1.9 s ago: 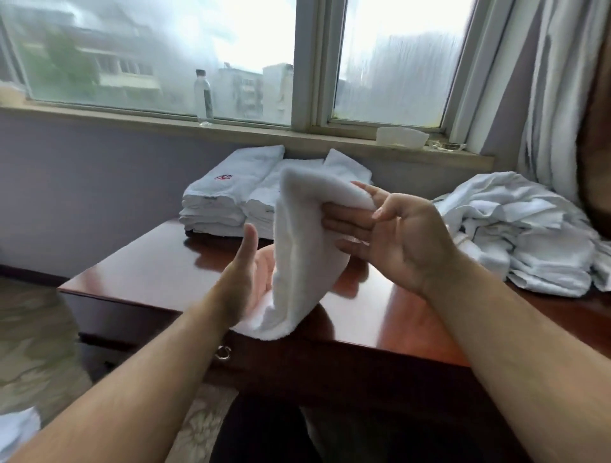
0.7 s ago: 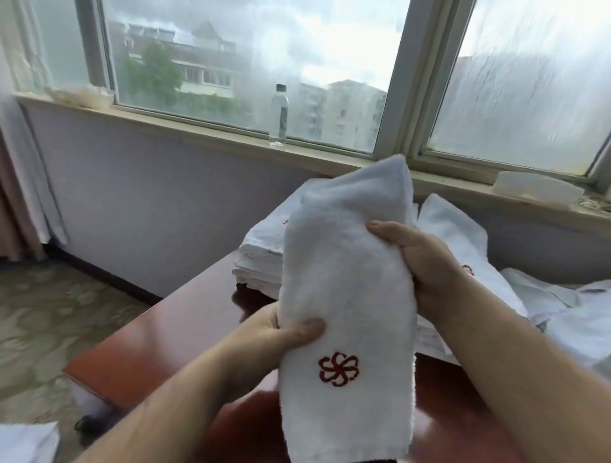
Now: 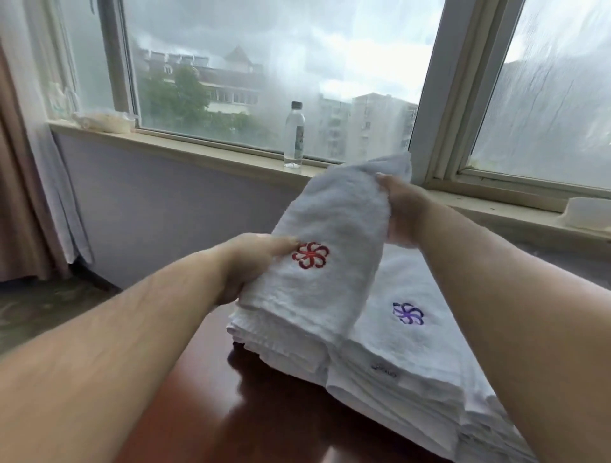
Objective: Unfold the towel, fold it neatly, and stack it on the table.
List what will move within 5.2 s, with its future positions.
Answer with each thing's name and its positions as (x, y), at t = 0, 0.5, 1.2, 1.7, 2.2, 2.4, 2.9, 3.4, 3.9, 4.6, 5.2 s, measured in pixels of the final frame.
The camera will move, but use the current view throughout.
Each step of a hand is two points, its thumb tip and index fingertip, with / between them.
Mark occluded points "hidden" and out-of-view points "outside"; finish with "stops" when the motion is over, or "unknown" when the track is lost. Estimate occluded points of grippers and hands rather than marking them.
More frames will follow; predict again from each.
white towel with red flower logo: (329, 243) (319, 255) (318, 252) (328, 244) (312, 211) stops
left hand: (305, 245)/(307, 262) (296, 243)/(292, 259) (296, 234)/(283, 226) (330, 265)/(308, 240) outside outside outside outside outside outside outside
right hand: (371, 176)/(357, 192) (367, 224)/(370, 224) (379, 210)/(395, 208) (377, 236)/(378, 245) outside outside outside outside outside outside outside

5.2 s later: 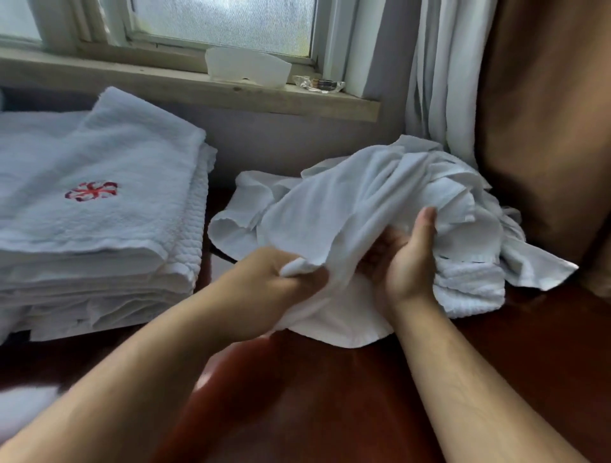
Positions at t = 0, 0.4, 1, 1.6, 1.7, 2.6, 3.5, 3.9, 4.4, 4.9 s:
white towel with dark red flower logo: (348, 205) (358, 241) (375, 259) (367, 239) (359, 247) (317, 322) (287, 352) (280, 359) (306, 382) (283, 380)
left hand: (329, 271)/(286, 296) (307, 278)/(316, 247) (360, 267)/(351, 266) (310, 274)/(321, 261) (305, 259)/(312, 262) (229, 428)/(267, 353) (174, 348)/(174, 366) (195, 356)/(211, 324) outside/(253, 415) outside/(264, 398)
right hand: (427, 207)/(349, 217) (384, 202)/(375, 186) (404, 212)/(405, 199) (375, 269)/(366, 244) (383, 256)/(383, 250) (331, 445)/(323, 345) (380, 333)/(396, 353) (345, 383)/(349, 354) (453, 341)/(441, 324) (500, 308)/(478, 317)

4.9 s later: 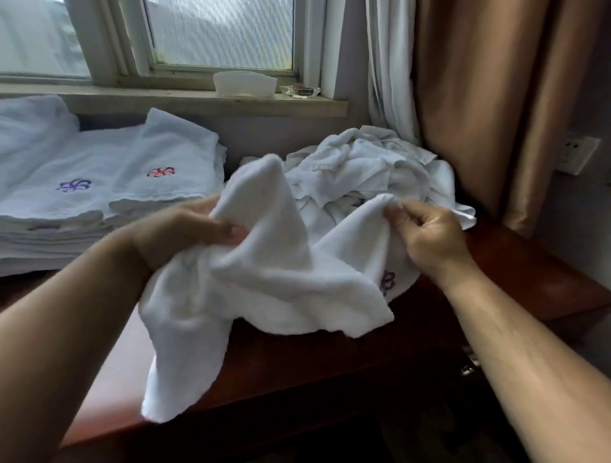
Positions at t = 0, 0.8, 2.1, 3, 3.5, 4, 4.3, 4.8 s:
white towel with dark red flower logo: (282, 272) (326, 265) (335, 254) (368, 235) (333, 253) (360, 275) (351, 286) (327, 294)
left hand: (238, 248)/(266, 217) (336, 295)/(350, 220) (356, 263)/(341, 252) (377, 206)/(344, 205) (354, 281)/(344, 275) (402, 299)/(360, 312) (350, 300)/(344, 300) (306, 280)/(296, 245)
right hand: (384, 204)/(377, 212) (396, 217)/(386, 232) (434, 193)/(398, 214) (464, 210)/(456, 206) (399, 212)/(397, 210) (512, 261)/(573, 245) (533, 250)/(591, 219) (336, 264)/(360, 256)

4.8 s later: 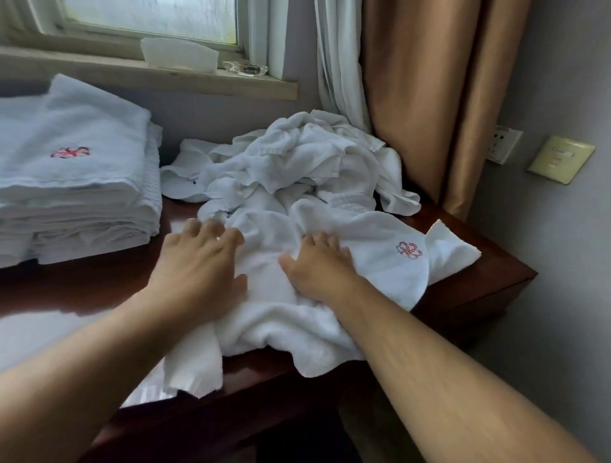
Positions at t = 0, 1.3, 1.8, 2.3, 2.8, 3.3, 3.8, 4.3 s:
white towel with dark red flower logo: (277, 286) (275, 273) (246, 307) (235, 317) (199, 330) (194, 324) (209, 336) (215, 323)
left hand: (252, 274)/(240, 236) (123, 304)/(120, 319) (19, 269)/(53, 262) (114, 305)/(105, 274) (31, 307)/(4, 311) (297, 283)/(295, 244) (307, 277)/(311, 256) (304, 271)/(311, 244)
right hand: (285, 255)/(311, 245) (165, 260)/(190, 279) (151, 270)/(174, 284) (188, 261)/(192, 262) (153, 289)/(147, 290) (372, 274)/(394, 291) (340, 251)/(361, 257) (350, 233)/(362, 228)

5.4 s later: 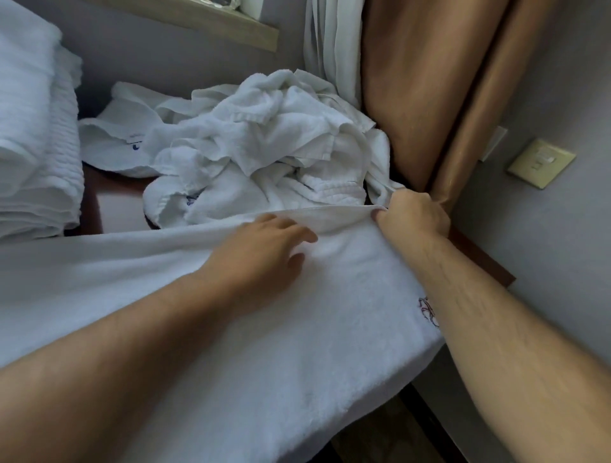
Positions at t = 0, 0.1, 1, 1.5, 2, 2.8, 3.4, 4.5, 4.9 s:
white towel with dark red flower logo: (210, 334) (211, 328) (218, 323) (228, 365) (234, 365) (225, 353) (229, 375) (212, 370) (212, 384)
left hand: (304, 251)/(319, 229) (287, 234)/(297, 201) (275, 227)/(278, 225) (354, 318)/(331, 318) (372, 340)/(362, 328) (302, 292)/(327, 273) (315, 340)/(334, 327) (196, 328)/(181, 313) (87, 315)/(78, 307)
right hand: (379, 204)/(395, 203) (394, 199)/(406, 202) (366, 185)/(375, 204) (431, 233)/(423, 221) (449, 269)/(437, 268) (415, 240)/(402, 236) (434, 261)/(431, 273) (336, 256)/(353, 236) (254, 273)/(270, 239)

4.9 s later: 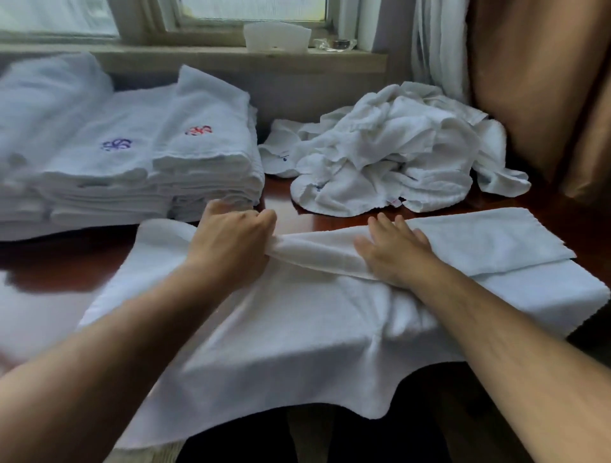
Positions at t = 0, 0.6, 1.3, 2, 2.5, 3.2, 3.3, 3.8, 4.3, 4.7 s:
white towel with dark red flower logo: (329, 305) (317, 311) (278, 313) (274, 313) (273, 308) (269, 305) (270, 305) (267, 305) (270, 306) (303, 303)
left hand: (266, 243)/(264, 236) (165, 239)/(169, 229) (106, 278)/(121, 263) (80, 347)/(129, 284) (76, 270)/(59, 297) (90, 251)/(83, 250) (93, 244)/(90, 243) (92, 249)/(86, 239) (91, 259)/(69, 240) (283, 303)/(282, 260)
right hand: (359, 236)/(374, 216) (249, 262)/(270, 242) (232, 256)/(196, 226) (189, 311)/(178, 307) (167, 321)/(168, 307) (138, 318)/(154, 308) (140, 318)/(152, 303) (168, 293)/(172, 290) (185, 307)/(189, 299) (316, 296)/(300, 260)

